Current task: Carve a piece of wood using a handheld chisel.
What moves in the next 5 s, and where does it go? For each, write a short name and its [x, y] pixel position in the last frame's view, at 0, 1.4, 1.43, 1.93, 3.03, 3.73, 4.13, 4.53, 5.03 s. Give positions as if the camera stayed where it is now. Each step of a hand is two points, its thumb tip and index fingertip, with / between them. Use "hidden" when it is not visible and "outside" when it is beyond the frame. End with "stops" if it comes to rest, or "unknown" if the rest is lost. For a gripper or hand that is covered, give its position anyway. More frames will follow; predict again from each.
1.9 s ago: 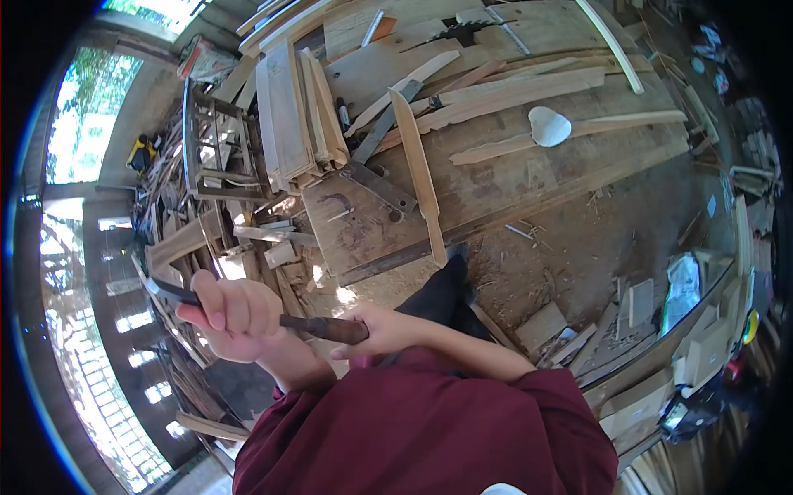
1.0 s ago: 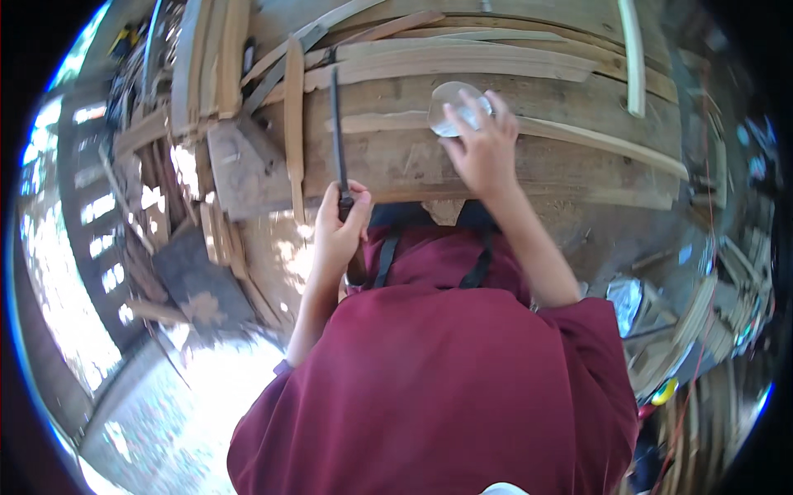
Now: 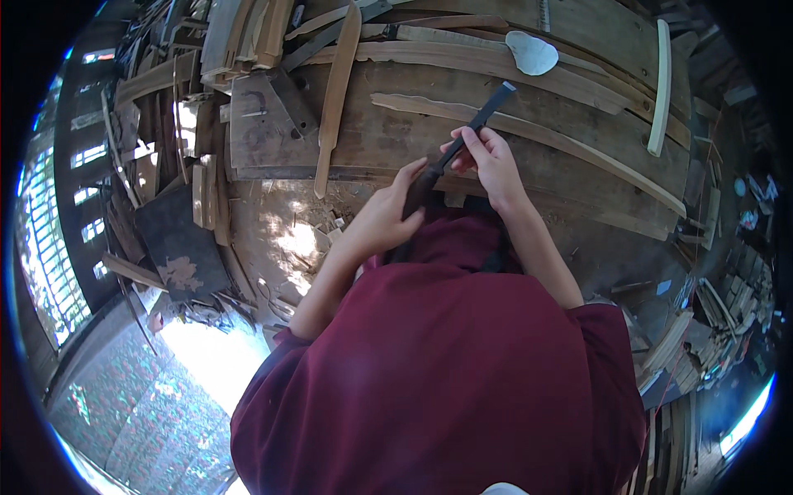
long chisel with dark wooden handle: [451, 152] [411, 193] [412, 193] [419, 202] [479, 194] [497, 176] [486, 163] [342, 165] [420, 175]
long wooden strip with carved, marked end: [545, 136] [546, 137] [546, 138] [544, 149] [551, 152] [549, 152] [550, 154] [548, 155] [545, 147]
left hand: [423, 211]/[422, 164] [407, 229]/[391, 199] [407, 230]/[392, 201] [413, 245]/[400, 226] [457, 237]/[428, 214] [504, 207]/[468, 200] [421, 193]/[396, 185] [228, 181]/[230, 203] [373, 202]/[323, 217]
right hand: [465, 130]/[452, 137] [507, 130]/[516, 120] [506, 131]/[515, 122] [509, 136]/[513, 128] [515, 150]/[534, 134] [525, 155]/[544, 142] [525, 157]/[544, 144] [547, 160]/[557, 145] [547, 153]/[554, 144]

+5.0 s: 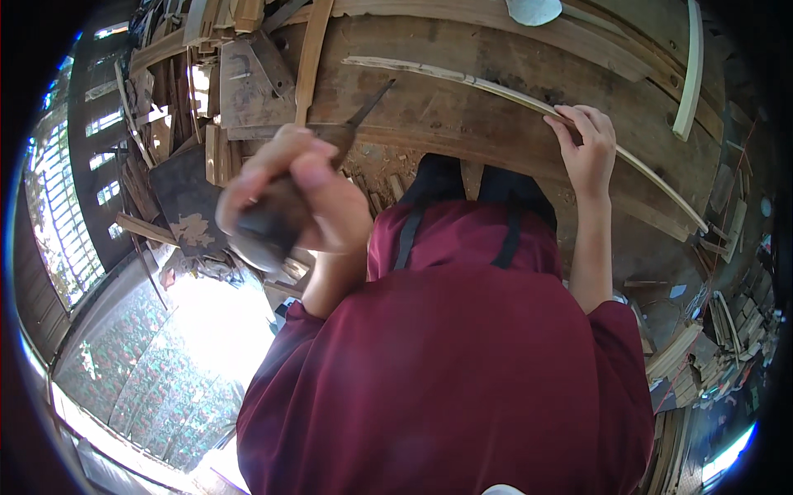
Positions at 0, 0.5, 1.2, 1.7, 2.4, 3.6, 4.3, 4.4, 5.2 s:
long chisel with dark wooden handle: [351, 125] [436, 155] [442, 125] [520, 159] [533, 159] [521, 151] [495, 119] [500, 126] [537, 144]
long wooden strip with carved, marked end: [551, 111] [552, 117] [560, 126] [556, 130] [555, 129] [556, 130] [554, 132] [553, 130] [558, 126]
left hand: [297, 157]/[237, 174] [528, 228]/[534, 244] [514, 198]/[516, 182] [600, 228]/[585, 252] [595, 242]/[595, 240] [565, 225]/[564, 223] [548, 196]/[563, 188] [550, 200]/[562, 194] [590, 218]/[591, 218]
right hand: [553, 119]/[562, 108] [535, 115]/[544, 96] [513, 108]/[530, 103] [507, 105]/[527, 102] [502, 109]/[527, 108] [493, 105]/[519, 106] [510, 112]/[526, 108] [503, 117]/[522, 109] [505, 108]/[527, 98]

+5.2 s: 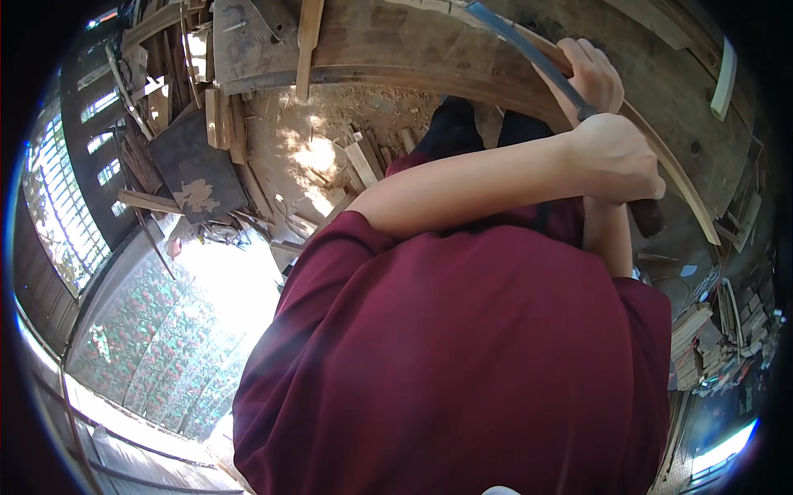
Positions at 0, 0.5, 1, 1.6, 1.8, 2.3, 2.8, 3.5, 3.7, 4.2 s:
long chisel with dark wooden handle: [574, 98] [589, 122] [603, 148] [600, 129] [608, 130] [597, 135] [570, 98] [597, 145] [604, 142] [620, 139]
left hand: [627, 183]/[628, 184] [643, 212]/[631, 205] [637, 237]/[629, 233] [641, 214]/[633, 213] [649, 215]/[639, 216] [625, 191]/[619, 195] [618, 182]/[614, 180] [629, 246]/[624, 236] [637, 247]/[633, 237] [665, 242]/[654, 240]
right hand: [538, 57]/[561, 50] [542, 64]/[563, 56] [546, 63]/[578, 63] [557, 61]/[572, 54] [548, 57]/[574, 56] [542, 59]/[574, 60] [552, 61]/[575, 57] [545, 64]/[576, 64] [543, 64]/[577, 64] [550, 61]/[578, 64]

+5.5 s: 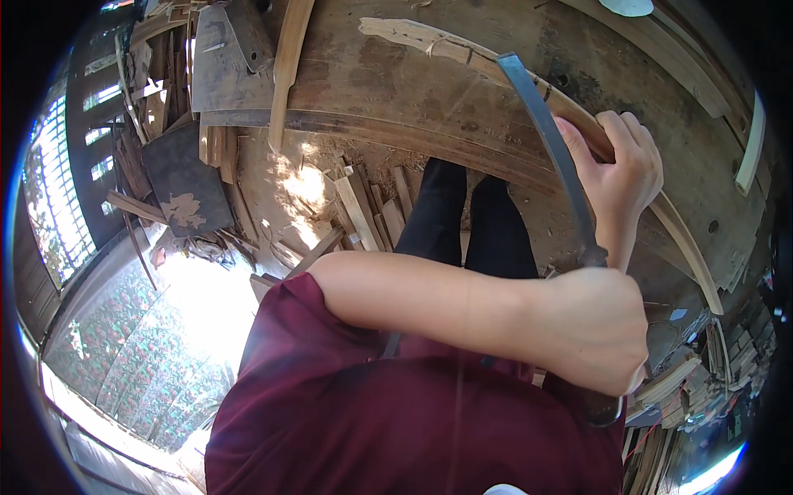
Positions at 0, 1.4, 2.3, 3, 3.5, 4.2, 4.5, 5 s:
long chisel with dark wooden handle: [585, 228] [384, 51] [364, 123] [493, 194] [504, 208] [545, 191] [561, 185] [568, 190]
long wooden strip with carved, marked end: [601, 142] [580, 284] [581, 219] [568, 229] [568, 221] [587, 208] [598, 209] [606, 222]
left hand: [600, 365]/[592, 346] [392, 90]/[400, 74] [365, 161]/[359, 139] [465, 257]/[467, 202] [473, 273]/[479, 215] [520, 253]/[524, 196] [538, 241]/[546, 185] [537, 238]/[553, 187]
right hand: [555, 122]/[597, 133] [564, 281]/[578, 286] [571, 195]/[555, 196] [581, 177]/[555, 189] [580, 159]/[557, 177] [603, 159]/[581, 179] [619, 165]/[594, 179] [631, 179]/[606, 194]

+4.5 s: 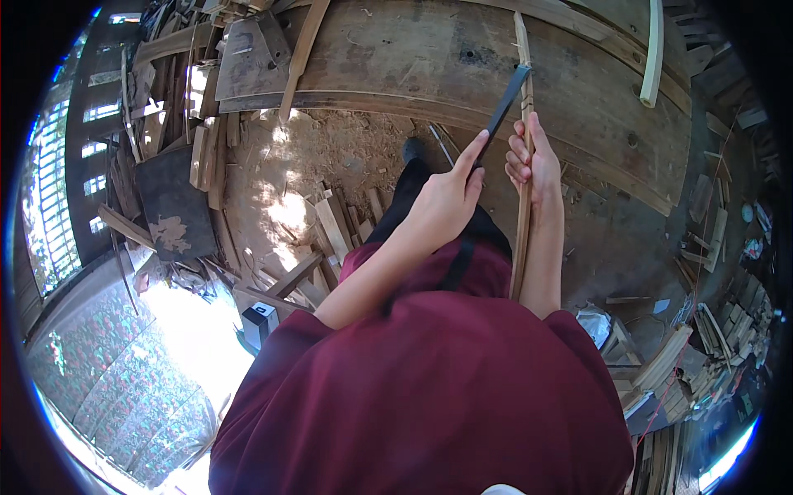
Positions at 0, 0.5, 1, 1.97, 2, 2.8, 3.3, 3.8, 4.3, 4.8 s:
long chisel with dark wooden handle: [489, 131] [497, 135] [459, 144] [464, 128] [463, 128] [463, 122] [468, 118] [467, 112] [467, 106] [396, 80]
long wooden strip with carved, marked end: [528, 151] [538, 161] [512, 166] [505, 150] [504, 150] [504, 150] [504, 146] [506, 145] [509, 143] [482, 172]
left hand: [482, 176]/[479, 135] [481, 178]/[485, 135] [435, 194]/[437, 150] [453, 181]/[451, 135] [453, 178]/[450, 133] [457, 164]/[452, 120] [467, 160]/[458, 120] [464, 157]/[455, 114] [463, 153]/[456, 112] [403, 102]/[390, 74]
right hand: [535, 114]/[519, 129] [549, 122]/[532, 140] [512, 118]/[500, 142] [503, 105]/[494, 129] [504, 105]/[494, 129] [503, 103]/[492, 130] [505, 102]/[495, 126] [507, 101]/[496, 126] [509, 100]/[497, 123] [474, 118]/[468, 145]

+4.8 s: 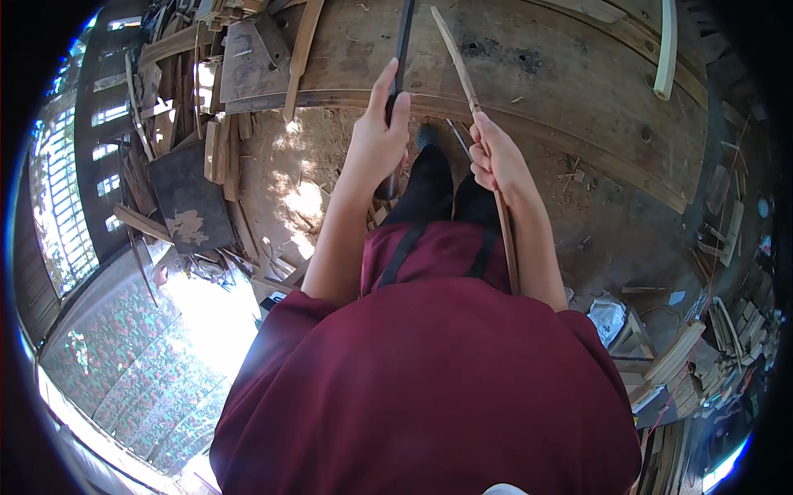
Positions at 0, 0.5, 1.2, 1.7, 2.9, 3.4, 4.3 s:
long chisel with dark wooden handle: [398, 77] [417, 140] [430, 142] [317, 48] [303, 26] [303, 26] [345, 104]
long wooden strip with carved, marked end: [492, 167] [499, 160] [498, 154] [450, 178] [471, 212] [493, 173] [467, 115]
left hand: [408, 98]/[394, 68] [414, 181]/[405, 159] [421, 189]/[416, 146] [325, 72]/[306, 57] [442, 137]/[438, 124] [339, 52]/[310, 38] [365, 154]/[362, 128]
right hand: [482, 111]/[477, 139] [494, 100]/[482, 127] [480, 101]/[479, 132] [418, 153]/[424, 148] [443, 195]/[454, 191] [504, 132]/[471, 142] [459, 62]/[446, 95]

